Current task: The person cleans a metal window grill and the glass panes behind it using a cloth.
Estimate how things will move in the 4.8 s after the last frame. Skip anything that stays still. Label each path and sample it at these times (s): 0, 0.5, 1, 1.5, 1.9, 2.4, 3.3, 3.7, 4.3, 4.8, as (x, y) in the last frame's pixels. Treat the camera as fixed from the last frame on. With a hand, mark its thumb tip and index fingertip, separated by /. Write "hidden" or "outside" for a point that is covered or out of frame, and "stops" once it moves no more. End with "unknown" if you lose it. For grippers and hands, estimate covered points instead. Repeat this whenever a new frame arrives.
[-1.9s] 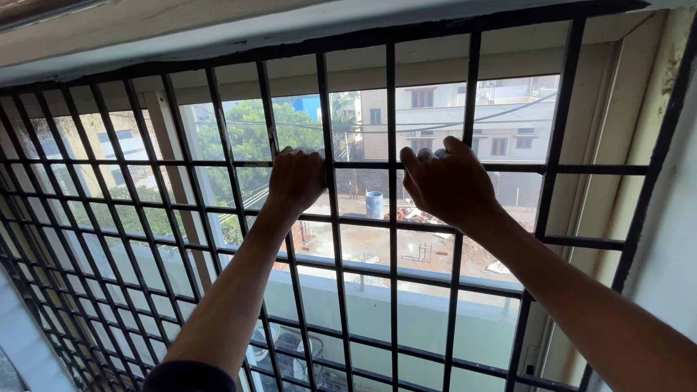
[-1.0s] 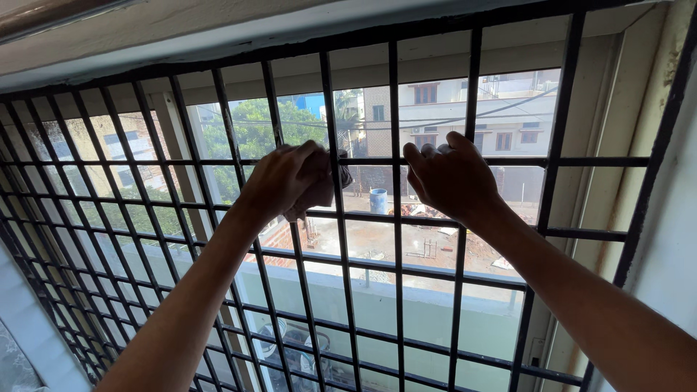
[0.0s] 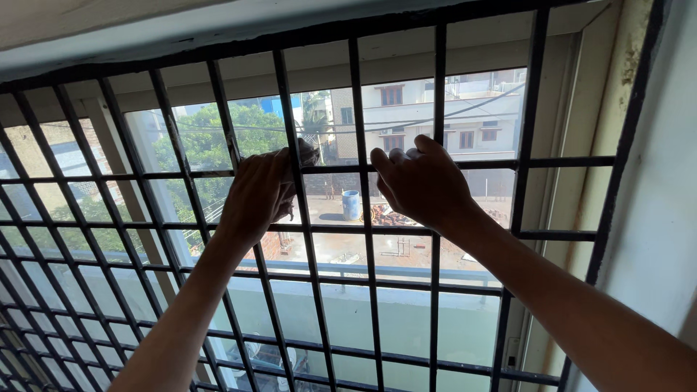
grey-brown cleaning cloth: (292, 174) (283, 149) (332, 193) (340, 198) (328, 222) (337, 204) (423, 196) (423, 209) (404, 201) (417, 162)
left hand: (289, 181)/(293, 153) (276, 148)/(261, 118) (350, 191)/(344, 169) (362, 175)/(348, 165) (365, 182)/(339, 183) (358, 179)/(351, 164) (436, 179)/(430, 139) (419, 200)/(426, 150) (421, 192)/(404, 181) (417, 150)/(425, 126)
right hand: (380, 183)/(386, 163) (381, 179)/(385, 162) (380, 186)/(385, 157) (381, 185)/(386, 160) (379, 188)/(387, 166) (381, 186)/(378, 159) (501, 187)/(507, 152) (497, 189)/(507, 158) (490, 195)/(503, 168) (487, 178)/(497, 154)

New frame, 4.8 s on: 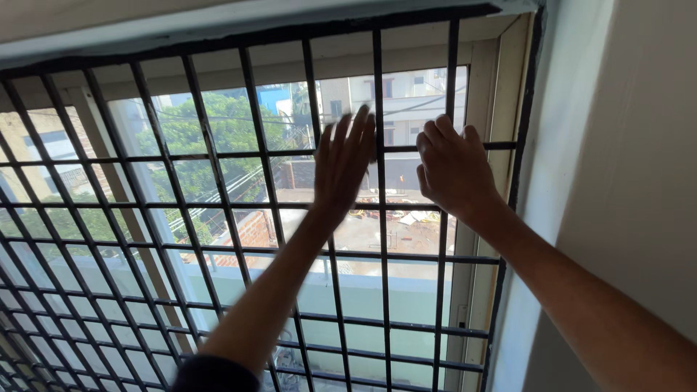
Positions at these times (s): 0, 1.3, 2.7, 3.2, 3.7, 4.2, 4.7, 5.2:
grey-brown cleaning cloth: (364, 152) (169, 150) (182, 128) (173, 129) (58, 136) (118, 128) (79, 100) (115, 133)
left hand: (365, 142)/(368, 120) (154, 124)/(147, 114) (134, 87)/(163, 113) (144, 119)/(143, 108) (3, 139)/(13, 123) (79, 106)/(104, 116) (23, 66)/(53, 81) (93, 115)/(100, 121)
right hand: (424, 167)/(431, 146) (423, 171)/(437, 144) (220, 139)/(263, 139) (220, 135)/(260, 134) (216, 132)/(257, 138) (212, 130)/(256, 133) (192, 144)/(233, 151) (214, 134)/(252, 143)

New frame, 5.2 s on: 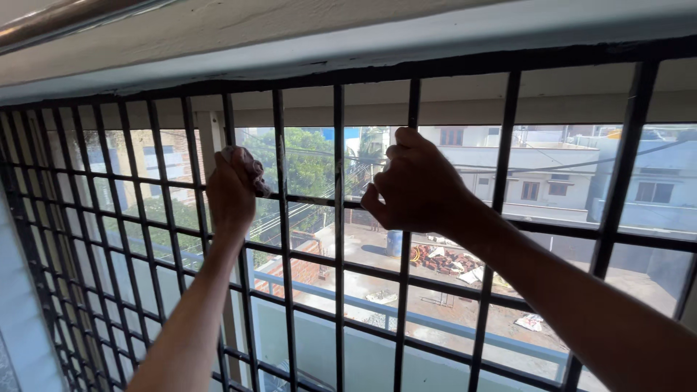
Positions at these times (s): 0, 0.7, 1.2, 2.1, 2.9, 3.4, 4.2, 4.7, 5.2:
grey-brown cleaning cloth: (249, 171) (246, 171) (190, 101) (197, 117) (235, 152) (237, 158) (241, 154) (231, 129) (288, 132)
left hand: (236, 152)/(238, 157) (228, 153)/(236, 162) (169, 89)/(150, 92) (177, 93)/(190, 108) (237, 156)/(234, 152) (234, 159)/(240, 158) (247, 147)/(244, 147) (206, 111)/(222, 114) (296, 125)/(289, 131)
right hand: (367, 190)/(411, 206) (366, 189)/(406, 205) (361, 188)/(402, 203) (363, 177)/(399, 195) (370, 179)/(410, 197) (373, 182)/(415, 199) (369, 180)/(414, 198) (373, 178)/(408, 204) (375, 180)/(418, 204)

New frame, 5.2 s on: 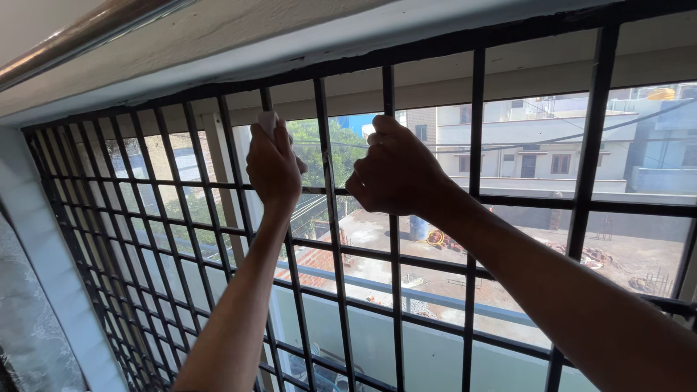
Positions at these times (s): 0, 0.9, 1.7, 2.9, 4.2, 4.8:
grey-brown cleaning cloth: (274, 132) (270, 192) (308, 142) (319, 135) (332, 174) (332, 175)
left hand: (280, 125)/(277, 131) (256, 178)/(262, 171) (301, 87)/(310, 91) (311, 78)/(297, 83) (312, 96)/(323, 116) (316, 113)/(324, 118)
right hand: (353, 173)/(392, 194) (354, 176)/(389, 191) (429, 229)/(415, 181) (422, 240)/(414, 185) (395, 257)/(389, 197) (405, 282)/(388, 212)

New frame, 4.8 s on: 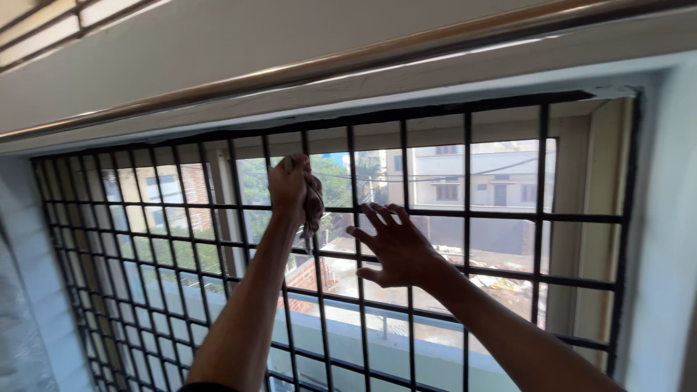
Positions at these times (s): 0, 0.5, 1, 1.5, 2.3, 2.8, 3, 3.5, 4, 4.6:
grey-brown cleaning cloth: (311, 203) (303, 252) (288, 225) (316, 240) (366, 294) (352, 313) (333, 303) (418, 298) (500, 319) (505, 323)
left hand: (301, 158)/(306, 162) (287, 203)/(300, 222) (281, 186)/(285, 190) (293, 196)/(308, 202) (353, 279)/(359, 270) (337, 280)/(348, 278) (317, 287)/(325, 282) (415, 312)/(413, 279) (522, 327)/(520, 289) (527, 325)/(508, 299)
right hand: (361, 279)/(350, 228) (323, 252)/(328, 206) (380, 245)/(367, 204) (371, 257)/(360, 207) (376, 249)/(374, 249) (350, 302)/(348, 264) (353, 318)/(350, 274) (497, 269)/(509, 227) (565, 282)/(570, 242) (570, 291)/(557, 275)

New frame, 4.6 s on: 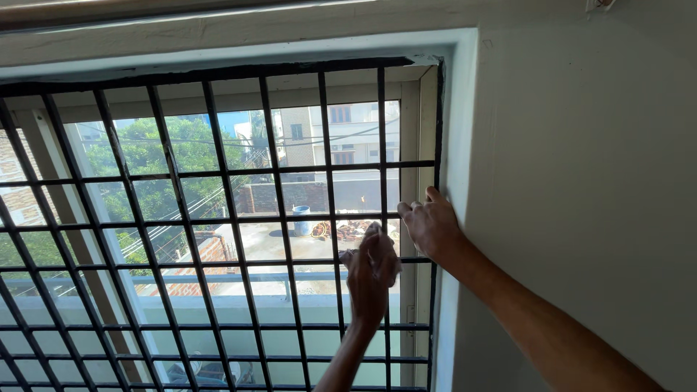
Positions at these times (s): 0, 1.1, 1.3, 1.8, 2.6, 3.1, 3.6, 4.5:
grey-brown cleaning cloth: (376, 258) (376, 273) (362, 260) (369, 273) (365, 255) (357, 259) (366, 260) (410, 301)
left hand: (391, 256)/(378, 237) (383, 272)/(376, 258) (374, 262)/(363, 259) (367, 294)/(367, 281) (384, 262)/(381, 264) (385, 265)/(380, 270) (371, 249)/(361, 239) (407, 285)/(393, 271)
right hand: (421, 222)/(413, 211) (418, 233)/(410, 212) (420, 233)/(414, 213) (420, 245)/(409, 209) (430, 246)/(418, 208) (431, 245)/(418, 214) (405, 237)/(408, 208) (416, 278)/(403, 275)

